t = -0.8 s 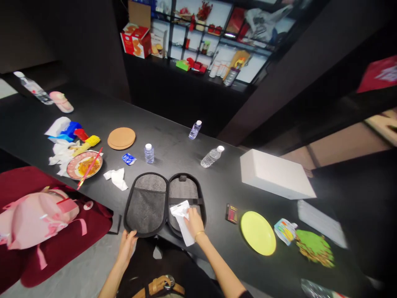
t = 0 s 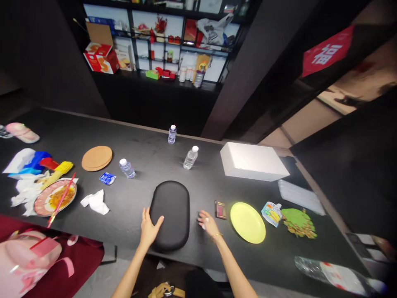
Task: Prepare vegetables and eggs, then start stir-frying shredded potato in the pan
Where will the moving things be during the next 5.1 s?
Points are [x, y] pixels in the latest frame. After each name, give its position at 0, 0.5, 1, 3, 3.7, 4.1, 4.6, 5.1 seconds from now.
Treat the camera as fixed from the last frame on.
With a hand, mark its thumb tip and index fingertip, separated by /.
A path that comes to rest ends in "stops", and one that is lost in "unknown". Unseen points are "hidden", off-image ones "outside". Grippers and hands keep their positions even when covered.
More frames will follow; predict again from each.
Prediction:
black zippered case: [170, 215] [180, 215] [268, 212] [269, 155] stops
green lotus seed pod: [298, 222] [298, 222] [298, 222] hidden [177, 211] [180, 219] [184, 219] [185, 217]
small crumpled white tissue: [205, 222] [206, 228] [270, 239] hidden [208, 201] [198, 203] stops
left hand: [160, 216]/[151, 207] [174, 209]/[166, 195] [235, 171]/[234, 168] [210, 214]/[210, 214] [180, 212]/[174, 207] [178, 220]/[174, 213] [173, 222]/[176, 213] [172, 219]/[177, 210]
right hand: [200, 212]/[199, 213] [200, 219]/[196, 207] [277, 226]/[262, 222] unknown

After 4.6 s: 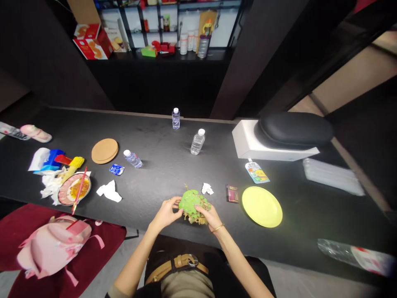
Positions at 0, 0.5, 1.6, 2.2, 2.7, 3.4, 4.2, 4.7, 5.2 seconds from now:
green lotus seed pod: [194, 205] [194, 203] [193, 197] [196, 201] [194, 205] [189, 204] [193, 202] stops
left hand: [182, 210]/[185, 200] [181, 206]/[185, 198] [189, 201]/[188, 203] [187, 204]/[189, 207] [192, 209]/[192, 199] [184, 208]/[186, 199] [189, 205]/[188, 201] stops
right hand: [194, 205]/[194, 199] [193, 204]/[194, 201] [191, 204]/[195, 201] [192, 210]/[192, 208] [195, 206]/[195, 198] [187, 210]/[184, 195] [188, 202]/[194, 201] [189, 206]/[188, 203] [220, 198]/[218, 201]

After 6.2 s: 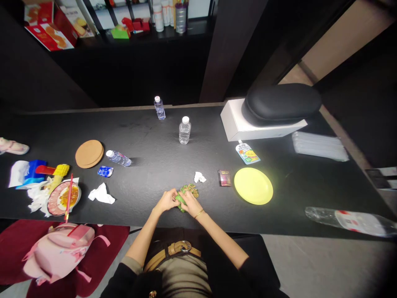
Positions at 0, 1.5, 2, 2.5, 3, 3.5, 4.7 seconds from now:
left hand: [178, 203]/[177, 199] [178, 198]/[177, 196] [182, 203]/[184, 195] [184, 202]/[184, 190] [182, 199]/[184, 194] stops
right hand: [181, 203]/[176, 193] [190, 192]/[190, 193] [193, 196]/[191, 192] [186, 204]/[187, 190] [188, 203]/[185, 190] [187, 203]/[183, 191] unknown

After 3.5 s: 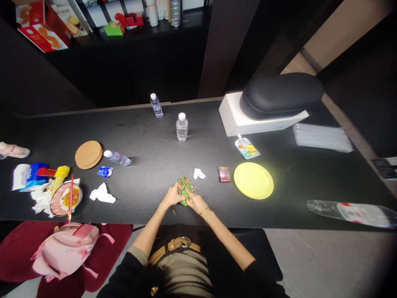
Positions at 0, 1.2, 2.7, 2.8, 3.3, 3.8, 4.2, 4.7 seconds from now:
green lotus seed pod: [185, 191] [184, 190] [188, 188] [189, 187] [193, 190] [191, 188] stops
left hand: [182, 197]/[181, 191] [181, 195]/[181, 190] [188, 188]/[183, 189] [188, 187]/[185, 188] [193, 192]/[186, 191] [187, 190]/[183, 187] [186, 188]/[183, 182] [186, 189]/[187, 185]

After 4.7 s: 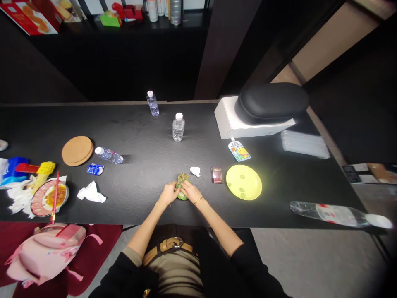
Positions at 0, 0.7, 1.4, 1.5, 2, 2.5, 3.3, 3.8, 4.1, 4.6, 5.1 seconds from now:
green lotus seed pod: [182, 188] [183, 188] [183, 189] [183, 188] [181, 190] [181, 194] [180, 193] [177, 194] [179, 198] stops
left hand: [180, 190]/[181, 185] [179, 191]/[181, 186] [178, 189]/[181, 186] [179, 190]/[182, 187] [182, 194]/[180, 190] [180, 189]/[178, 193] [174, 190]/[172, 195] [177, 194]/[176, 183] [177, 198]/[178, 193] [175, 201]/[175, 199] [173, 199]/[174, 198]
right hand: [181, 189]/[179, 186] [181, 187]/[180, 190] [182, 189]/[180, 188] [180, 192]/[182, 188] [182, 193]/[179, 189] [181, 193]/[184, 192] [190, 189]/[190, 189] [179, 196]/[177, 188] [180, 200]/[177, 191] [180, 202]/[178, 196] [180, 202]/[178, 195]

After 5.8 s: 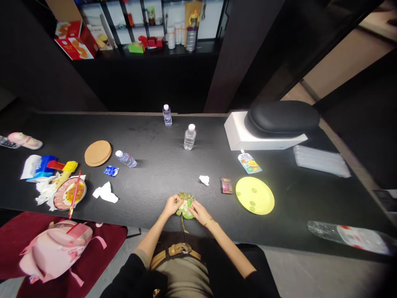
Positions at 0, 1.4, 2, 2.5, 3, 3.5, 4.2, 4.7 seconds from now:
green lotus seed pod: [185, 206] [187, 207] [189, 207] [189, 210] [188, 208] [187, 214] [186, 212] [185, 206]
left hand: [182, 201]/[181, 203] [186, 203]/[188, 201] [185, 206]/[187, 199] [186, 210]/[188, 203] [183, 206]/[187, 206] [188, 215]/[187, 206] [186, 212]/[187, 206] [184, 202]/[184, 203]
right hand: [189, 208]/[193, 212] [189, 206]/[188, 199] [191, 205]/[191, 199] [190, 210]/[188, 199] [193, 210]/[187, 201] [190, 215]/[188, 207] [188, 212]/[191, 206] [189, 201]/[187, 199]

